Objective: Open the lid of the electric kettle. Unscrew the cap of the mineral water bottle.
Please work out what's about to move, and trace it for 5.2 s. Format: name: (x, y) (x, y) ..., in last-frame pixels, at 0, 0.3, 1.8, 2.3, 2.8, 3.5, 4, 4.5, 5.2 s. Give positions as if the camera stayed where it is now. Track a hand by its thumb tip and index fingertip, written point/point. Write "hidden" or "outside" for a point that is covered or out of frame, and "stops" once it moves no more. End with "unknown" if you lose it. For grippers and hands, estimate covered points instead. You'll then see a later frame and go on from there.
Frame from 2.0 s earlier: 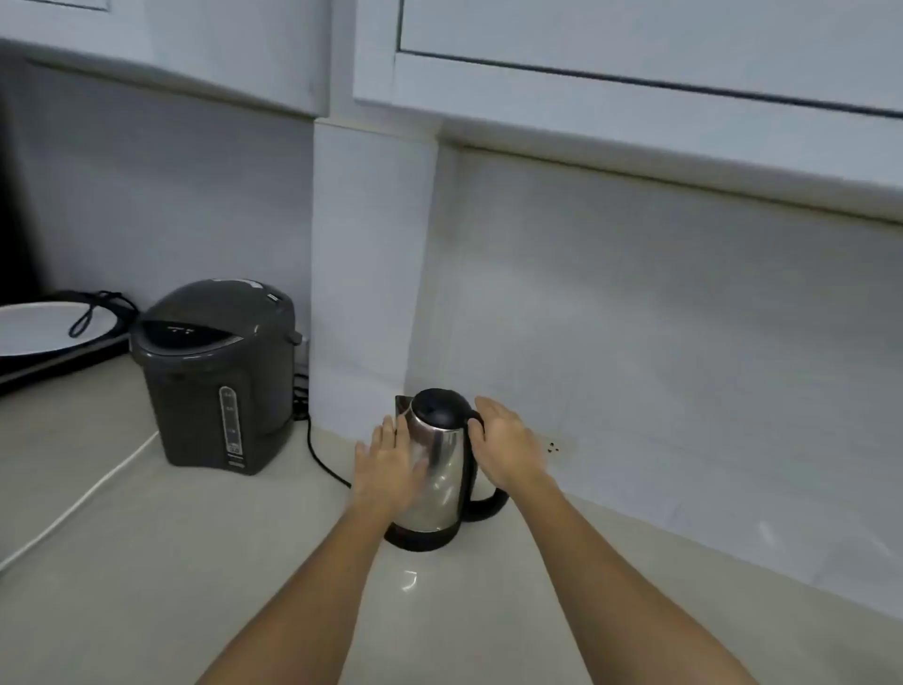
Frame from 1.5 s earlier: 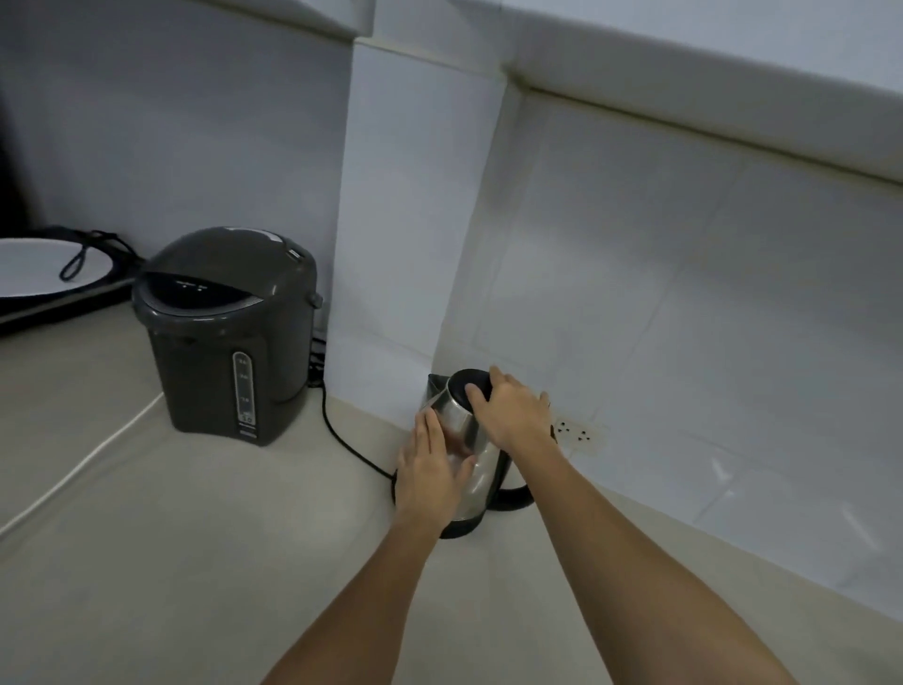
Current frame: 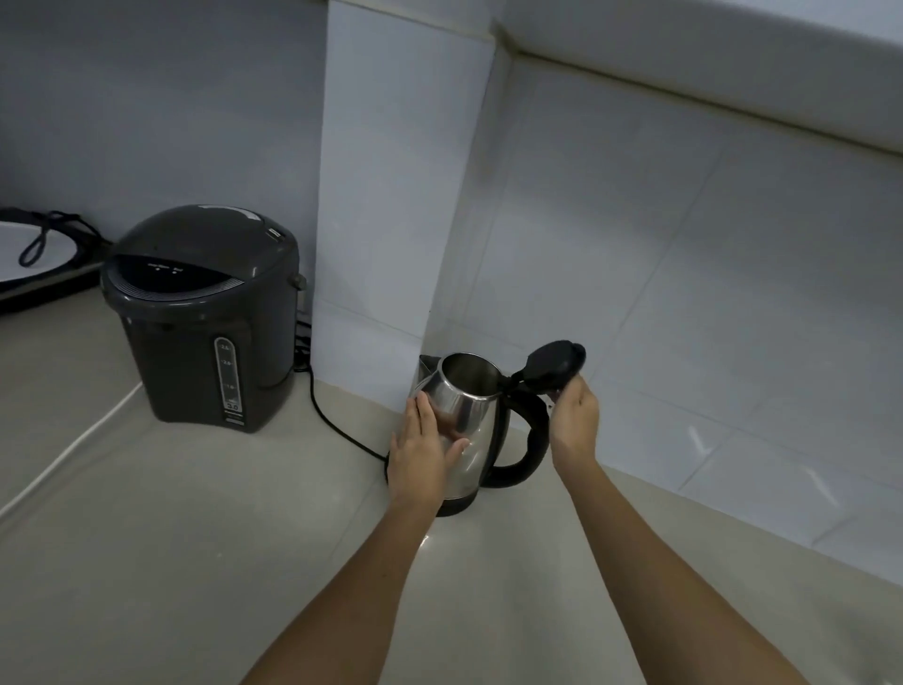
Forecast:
stainless steel electric kettle: (459, 435) (457, 434) (711, 616) (724, 662) (721, 662) (712, 665) stops
left hand: (466, 435)/(415, 388) (466, 439)/(412, 385) (774, 672)/(693, 601) outside/(718, 663) outside/(681, 625) outside outside outside outside
right hand: (572, 380)/(544, 371) (561, 402)/(539, 386) (848, 643)/(844, 630) outside/(855, 681) outside/(852, 674) outside outside outside outside

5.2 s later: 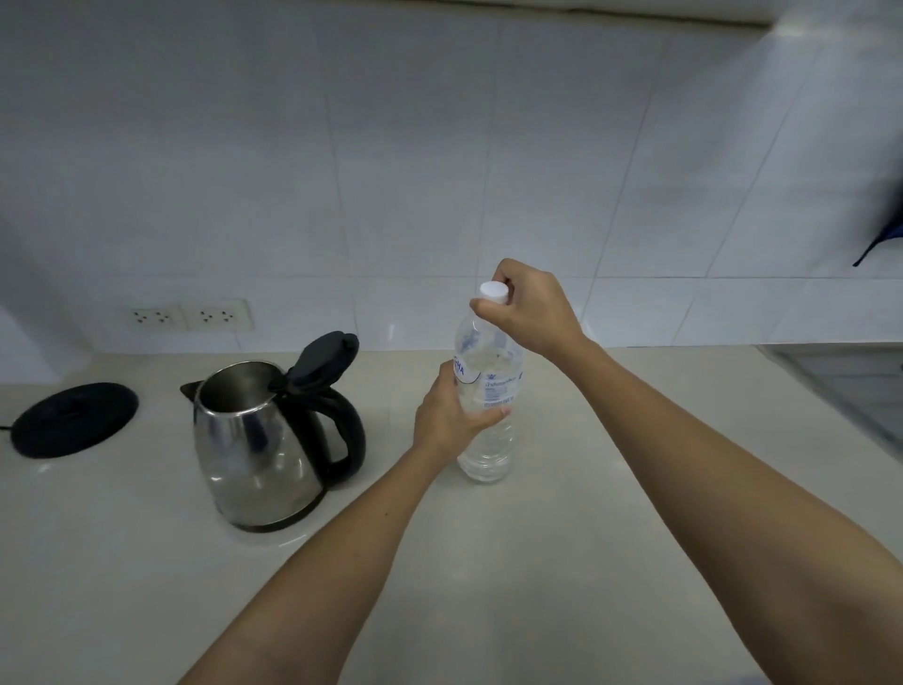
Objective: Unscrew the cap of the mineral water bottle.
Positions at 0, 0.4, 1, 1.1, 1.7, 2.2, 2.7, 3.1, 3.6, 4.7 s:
clear plastic water bottle: (488, 386) (393, 451) (79, 528) (50, 533) (64, 526) (65, 529) (67, 527) (62, 526) (73, 524) (87, 501)
white bottle cap: (494, 291) (370, 325) outside outside outside outside outside outside (54, 477) (238, 639)
left hand: (510, 406)/(468, 370) (404, 494)/(372, 430) (78, 568)/(37, 507) (50, 574)/(6, 514) (48, 573)/outside (46, 574)/outside (45, 579)/outside (44, 577)/outside (47, 576)/outside (80, 548)/(6, 476)
right hand: (476, 305)/(500, 301) (353, 337)/(388, 338) outside outside outside outside outside outside (57, 476)/(76, 459) (212, 520)/(224, 517)

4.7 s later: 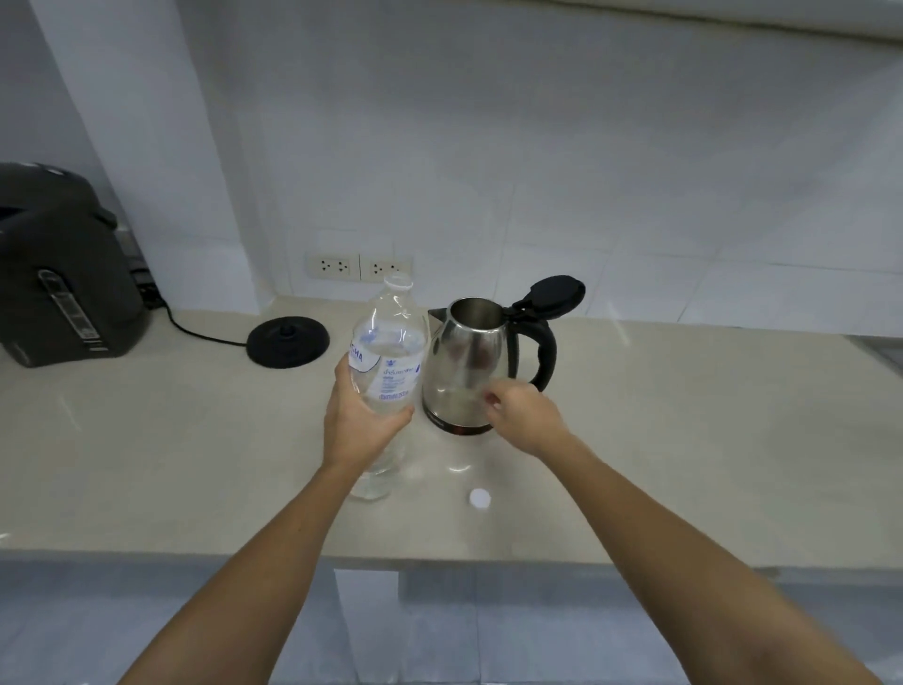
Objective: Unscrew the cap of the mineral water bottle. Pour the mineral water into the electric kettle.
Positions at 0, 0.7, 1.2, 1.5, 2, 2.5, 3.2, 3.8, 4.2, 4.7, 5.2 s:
clear plastic water bottle: (385, 384) (377, 319) (359, 306) (358, 307) (353, 310) (344, 314) (343, 311) (340, 312) (339, 304) stops
left hand: (416, 406)/(362, 353) (396, 358)/(379, 281) (365, 335)/(373, 263) (361, 335)/(378, 262) (358, 337)/(374, 266) (351, 335)/(370, 267) (354, 337)/(368, 268) (351, 337)/(366, 268) (350, 333)/(366, 262) (347, 332)/(364, 262) (349, 325)/(369, 253)
right hand: (488, 402)/(487, 404) (524, 319)/(538, 286) (528, 316)/(538, 295) (525, 319)/(538, 298) (523, 321)/(538, 295) stops

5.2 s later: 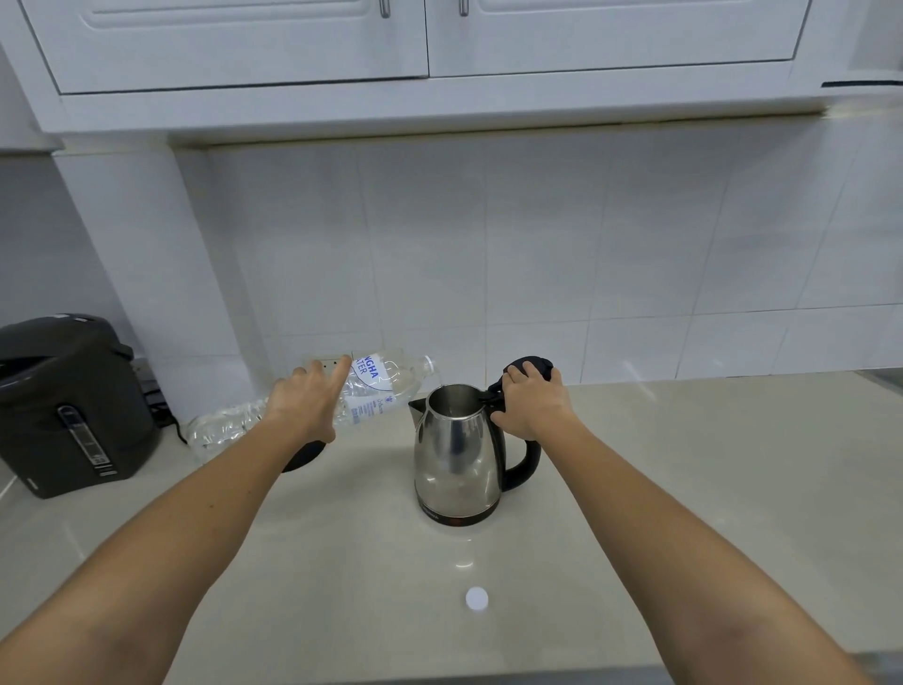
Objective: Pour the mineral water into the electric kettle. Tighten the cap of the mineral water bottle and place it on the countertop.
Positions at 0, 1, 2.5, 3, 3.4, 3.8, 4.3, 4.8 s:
clear plastic water bottle: (315, 405) (315, 401) (316, 401) (350, 435) (360, 455) (356, 471) stops
white bottle cap: (477, 599) (477, 599) (477, 599) (477, 599) (477, 599) (470, 584) (375, 381) (330, 384)
left hand: (326, 429)/(341, 358) (326, 427)/(341, 357) (328, 429)/(342, 358) (378, 443)/(338, 393) (391, 469)/(336, 431) (390, 494)/(327, 454) stops
right hand: (495, 407)/(509, 372) (495, 409)/(510, 374) (494, 407)/(506, 373) (472, 467)/(469, 458) (452, 598)/(467, 549) (470, 589)/(470, 577) (374, 386)/(377, 379) (336, 387)/(319, 380)

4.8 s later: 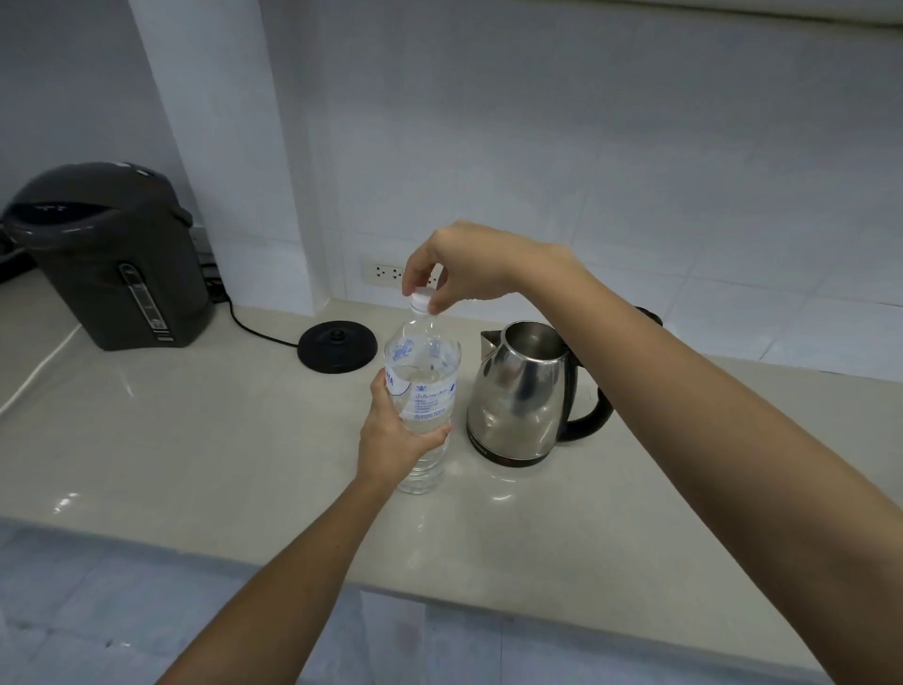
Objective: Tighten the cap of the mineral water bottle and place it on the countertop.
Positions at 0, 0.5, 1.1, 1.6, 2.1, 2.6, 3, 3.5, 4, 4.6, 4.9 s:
clear plastic water bottle: (420, 395) (423, 397) (419, 397) (422, 395) (463, 404) (683, 397) (771, 391) (753, 391) (774, 389) stops
white bottle cap: (422, 299) hidden hidden (427, 302) (495, 310) (743, 277) (851, 283) (829, 304) (845, 307) stops
left hand: (454, 427)/(395, 371) (455, 429)/(397, 373) (454, 427)/(393, 372) (434, 471)/(405, 405) (450, 489)/(430, 437) (661, 486)/(640, 443) (755, 459)/(727, 429) (736, 446)/(712, 420) (732, 433)/(722, 408) (555, 412)/(569, 397) (521, 413)/(496, 358)
right hand: (428, 304)/(407, 292) (409, 287)/(439, 298) (411, 300)/(430, 281) (395, 344)/(437, 319) (447, 379)/(483, 330) (691, 358)/(718, 301) (803, 352)/(823, 301) (789, 360)/(803, 319) (792, 363)/(832, 331) (691, 355)/(681, 349) (637, 338)/(639, 318)

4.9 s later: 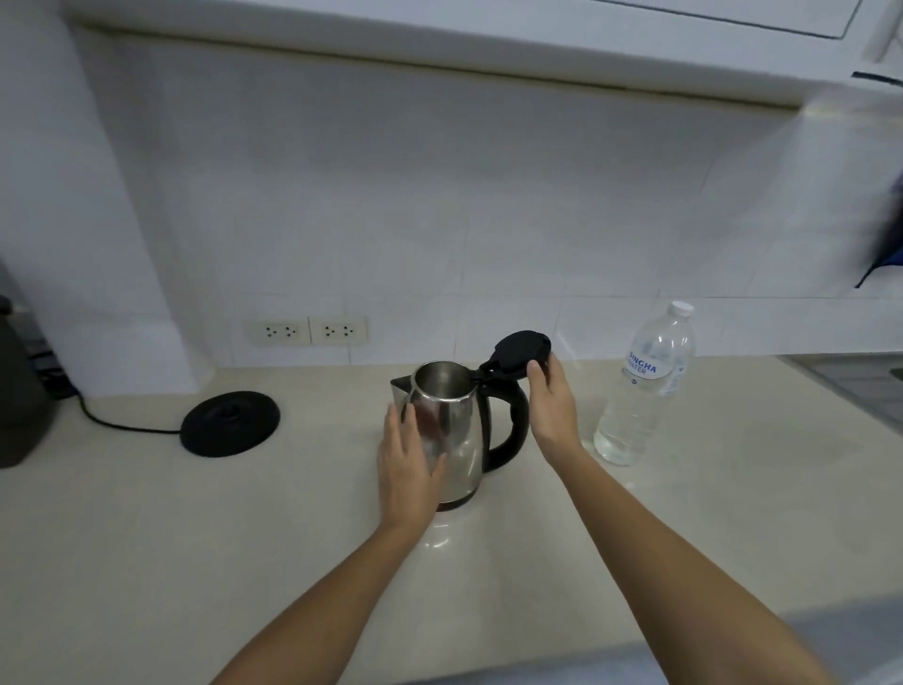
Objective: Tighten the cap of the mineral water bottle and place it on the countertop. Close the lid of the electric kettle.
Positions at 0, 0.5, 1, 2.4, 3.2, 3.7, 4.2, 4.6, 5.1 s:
stainless steel electric kettle: (444, 435) (446, 438) (442, 437) (440, 434) (372, 393) (239, 373) (218, 379) (229, 381) (228, 380)
left hand: (444, 455)/(410, 405) (450, 449)/(399, 413) (445, 456)/(401, 408) (473, 449)/(396, 404) (401, 404)/(337, 365) (246, 383)/(198, 350) (212, 384)/(178, 356) (225, 385)/(187, 358) (224, 381)/(172, 350)
right hand: (534, 363)/(532, 343) (443, 378)/(438, 347) (428, 368)/(430, 351) (508, 408)/(509, 396) (440, 359)/(443, 350) (297, 338)/(301, 330) (264, 345)/(271, 339) (274, 348)/(280, 341) (279, 349)/(291, 321)

